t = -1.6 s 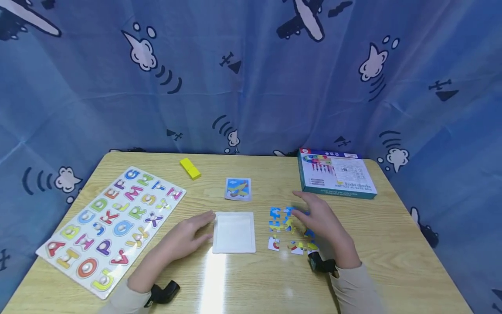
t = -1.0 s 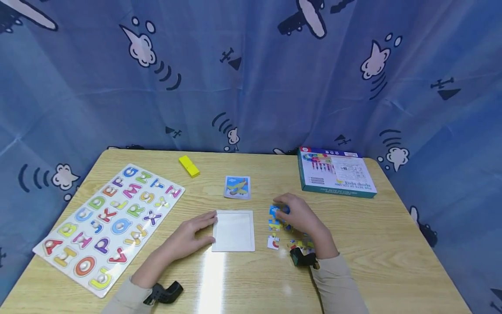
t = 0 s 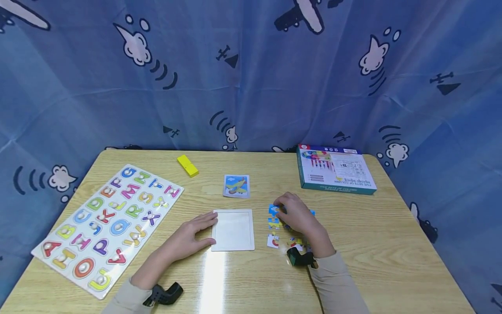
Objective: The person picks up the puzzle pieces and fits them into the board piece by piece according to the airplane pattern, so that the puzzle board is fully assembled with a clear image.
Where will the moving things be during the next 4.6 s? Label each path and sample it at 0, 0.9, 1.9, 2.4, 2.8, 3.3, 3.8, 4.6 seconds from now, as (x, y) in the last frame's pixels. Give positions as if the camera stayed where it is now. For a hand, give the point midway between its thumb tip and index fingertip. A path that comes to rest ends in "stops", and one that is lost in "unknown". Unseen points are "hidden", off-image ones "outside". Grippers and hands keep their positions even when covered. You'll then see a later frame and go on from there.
blue corner puzzle piece with cloud: (273, 209) (269, 204) (224, 209) (221, 218) stops
right hand: (283, 208) (278, 203) (236, 206) (232, 214) (231, 216) (231, 216) (230, 215) (253, 199)

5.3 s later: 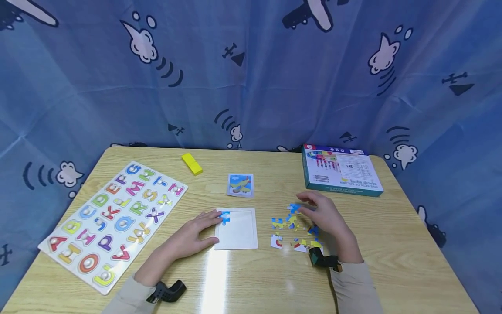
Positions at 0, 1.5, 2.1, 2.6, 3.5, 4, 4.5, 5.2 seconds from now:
blue sky edge puzzle piece: (295, 208) (295, 205) (290, 203) (278, 207) (239, 214) stops
right hand: (306, 201) (307, 205) (301, 204) (288, 206) (248, 213) (246, 214) stops

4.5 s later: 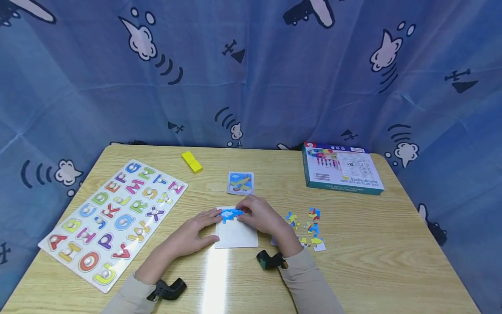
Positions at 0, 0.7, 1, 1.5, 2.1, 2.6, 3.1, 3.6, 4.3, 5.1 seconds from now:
blue puzzle piece with red tail: (314, 213) (314, 213) (314, 213) (314, 213) (314, 213) (314, 213) (314, 213) (315, 213) (316, 210) (287, 208)
right hand: (245, 213) (245, 213) (245, 213) (245, 213) (249, 210) (300, 201) (325, 207) (324, 211) (325, 210) (296, 208)

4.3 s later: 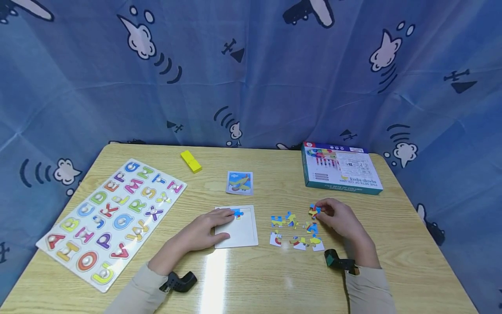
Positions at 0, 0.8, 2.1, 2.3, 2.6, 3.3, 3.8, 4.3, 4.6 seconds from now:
blue puzzle piece with red tail: (315, 210) (286, 208) (247, 212) stops
right hand: (324, 210) (295, 208) (254, 212) (254, 212) (254, 213) (252, 214) (252, 213) (266, 202) (284, 210)

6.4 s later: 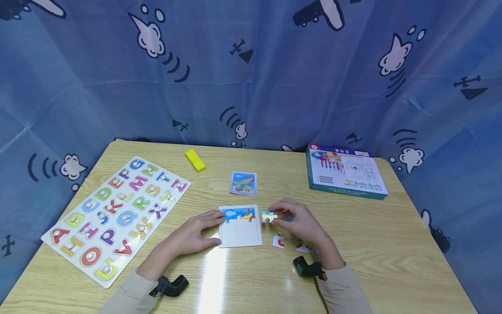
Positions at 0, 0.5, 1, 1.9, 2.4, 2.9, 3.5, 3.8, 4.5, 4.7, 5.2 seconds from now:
blue and yellow edge puzzle piece: (269, 215) (240, 222) (230, 225) stops
mostly yellow center puzzle piece: (294, 220) (294, 220) (294, 220) (294, 220) (294, 220) (295, 220) (295, 221) (295, 221) (296, 220) (294, 219) (279, 218)
right hand: (277, 216) (249, 222) (239, 224) (238, 225) (239, 224) (258, 209) (301, 219) (304, 221) (306, 221) (304, 218) (288, 216)

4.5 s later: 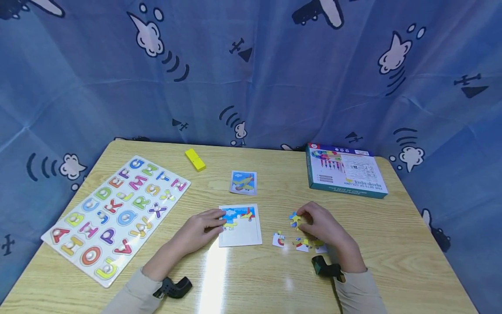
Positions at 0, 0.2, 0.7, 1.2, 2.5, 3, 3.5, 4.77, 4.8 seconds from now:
mostly yellow center puzzle piece: (296, 219) (294, 218) (279, 217) (254, 219) (238, 225) stops
right hand: (306, 220) (304, 217) (288, 215) (264, 217) (249, 223) (249, 223) (252, 219) (324, 226) (324, 226)

